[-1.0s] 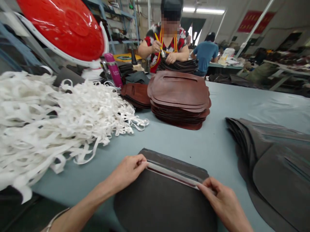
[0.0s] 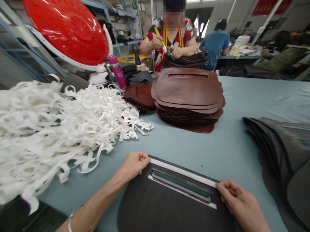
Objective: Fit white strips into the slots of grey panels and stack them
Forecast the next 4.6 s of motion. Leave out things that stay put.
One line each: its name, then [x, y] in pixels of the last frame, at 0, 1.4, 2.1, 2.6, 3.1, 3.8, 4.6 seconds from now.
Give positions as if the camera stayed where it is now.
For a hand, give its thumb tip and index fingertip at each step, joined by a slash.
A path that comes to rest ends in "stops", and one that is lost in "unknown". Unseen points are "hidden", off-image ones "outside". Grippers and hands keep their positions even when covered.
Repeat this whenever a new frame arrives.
dark grey slotted panel: [172, 206] [169, 205] [169, 204] [172, 206] [170, 207] [166, 207] [161, 196]
white strip: [183, 172] [179, 171] [177, 172] [177, 172] [178, 171] [176, 171] [173, 166]
left hand: [150, 158]/[146, 163] [151, 159]/[148, 159] [149, 172]/[152, 163] [149, 172]/[152, 164] [156, 178]/[157, 165] [158, 182]/[165, 167] [167, 181]/[177, 168]
right hand: [215, 182]/[219, 193] [219, 186]/[215, 182] [213, 187]/[210, 182] [214, 183]/[209, 182] [218, 181]/[216, 180] [215, 184]/[214, 186] [205, 190]/[194, 180]

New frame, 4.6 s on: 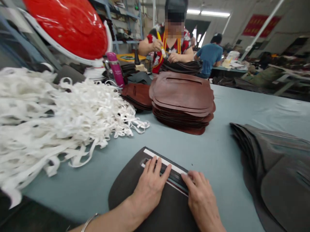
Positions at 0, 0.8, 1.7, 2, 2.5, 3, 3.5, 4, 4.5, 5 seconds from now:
dark grey slotted panel: [153, 193] [152, 189] [154, 199] [155, 201] [153, 198] [154, 202] [151, 202] stops
white strip: [167, 163] [163, 159] [172, 169] [171, 171] [172, 173] [170, 171] stops
left hand: [159, 178]/[169, 166] [148, 162]/[151, 153] [151, 157]/[157, 148] [149, 160]/[155, 151] [148, 163]/[158, 156] [149, 163]/[159, 156] [168, 182]/[175, 176] [169, 193]/[178, 184] [170, 194]/[179, 179] [179, 196]/[183, 180]
right hand: [194, 185]/[185, 176] [168, 158]/[167, 161] [198, 189]/[191, 184] [197, 188]/[191, 185] [162, 160]/[157, 158] [186, 182]/[178, 178] [200, 192]/[200, 193] [200, 186]/[198, 185] [200, 191]/[199, 196] [200, 192]/[193, 190]

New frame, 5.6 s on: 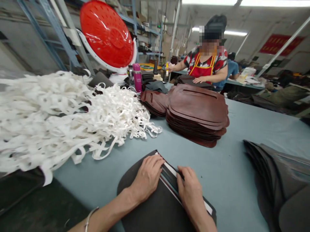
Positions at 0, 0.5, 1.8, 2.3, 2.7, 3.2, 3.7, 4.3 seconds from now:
dark grey slotted panel: [159, 203] [160, 203] [159, 210] [158, 210] [156, 208] [159, 211] [159, 210] [167, 219]
white strip: [178, 177] [178, 177] [181, 182] [179, 180] [179, 181] [181, 183] [181, 182] [181, 178]
left hand: [159, 170]/[167, 163] [160, 170]/[169, 163] [182, 197]/[189, 184] [193, 213]/[202, 204] [199, 227]/[206, 210] [192, 216]/[203, 212] [194, 210]/[203, 211] [195, 183]/[193, 185]
right hand: [181, 174]/[177, 170] [183, 185]/[177, 177] [217, 223]/[210, 211] [212, 226]/[206, 216] [211, 231]/[203, 213] [220, 223]/[213, 214] [212, 219]/[210, 215] [225, 201]/[221, 197]

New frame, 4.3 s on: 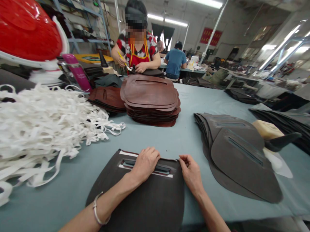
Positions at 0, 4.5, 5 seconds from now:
right hand: [181, 159]/[180, 158] [260, 145]/[265, 146] [274, 145]/[274, 146]

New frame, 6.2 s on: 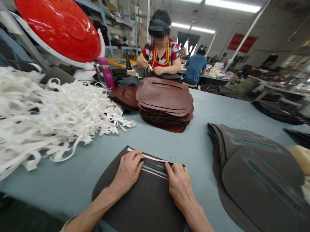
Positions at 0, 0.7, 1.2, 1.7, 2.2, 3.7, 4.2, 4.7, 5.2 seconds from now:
dark grey slotted panel: [143, 195] [140, 192] [140, 193] [139, 191] [140, 189] [137, 185] [137, 173] [137, 172] [137, 175]
white strip: [155, 159] [153, 158] [152, 158] [153, 158] [153, 158] [153, 155] [156, 152] stops
left hand: [142, 161]/[146, 157] [141, 161]/[145, 157] [141, 161]/[145, 157] [141, 161]/[145, 157] [141, 161]/[145, 157] [168, 171]/[173, 162] [163, 173]/[170, 167] [165, 182]/[172, 171] [163, 163]/[170, 161]
right hand: [172, 173]/[167, 163] [175, 175]/[170, 165] [178, 173]/[174, 171] [168, 173]/[160, 161] [188, 174]/[190, 176] [185, 171]/[178, 159] [181, 181]/[181, 167] [179, 178]/[178, 168] [187, 173]/[188, 186]

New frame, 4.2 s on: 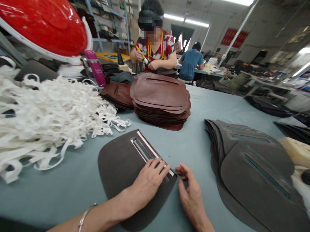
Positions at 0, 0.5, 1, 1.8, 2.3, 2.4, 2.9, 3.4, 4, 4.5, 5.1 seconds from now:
dark grey slotted panel: [135, 175] [135, 175] [135, 177] [137, 185] [140, 189] [139, 190] [141, 192] [135, 152] [143, 153] [139, 159] [133, 152]
white strip: [155, 152] [154, 153] [154, 153] [158, 160] [159, 162] [158, 163] [157, 161] [150, 163] [140, 172] [128, 177] [100, 177]
left hand: [163, 174]/[170, 167] [165, 182]/[171, 171] [163, 164]/[169, 161] [169, 174]/[167, 177] [172, 182]/[169, 182] [171, 182]/[168, 182] [169, 174]/[163, 172] [145, 150]/[154, 148] [109, 159]/[114, 153] [133, 185]/[121, 201] [71, 153]/[78, 161]
right hand: [181, 180]/[180, 166] [179, 178]/[178, 167] [187, 173]/[189, 185] [184, 173]/[176, 174] [173, 186]/[173, 196] [172, 186]/[174, 197] [173, 183]/[175, 194] [187, 185]/[191, 197] [151, 173]/[152, 170] unknown

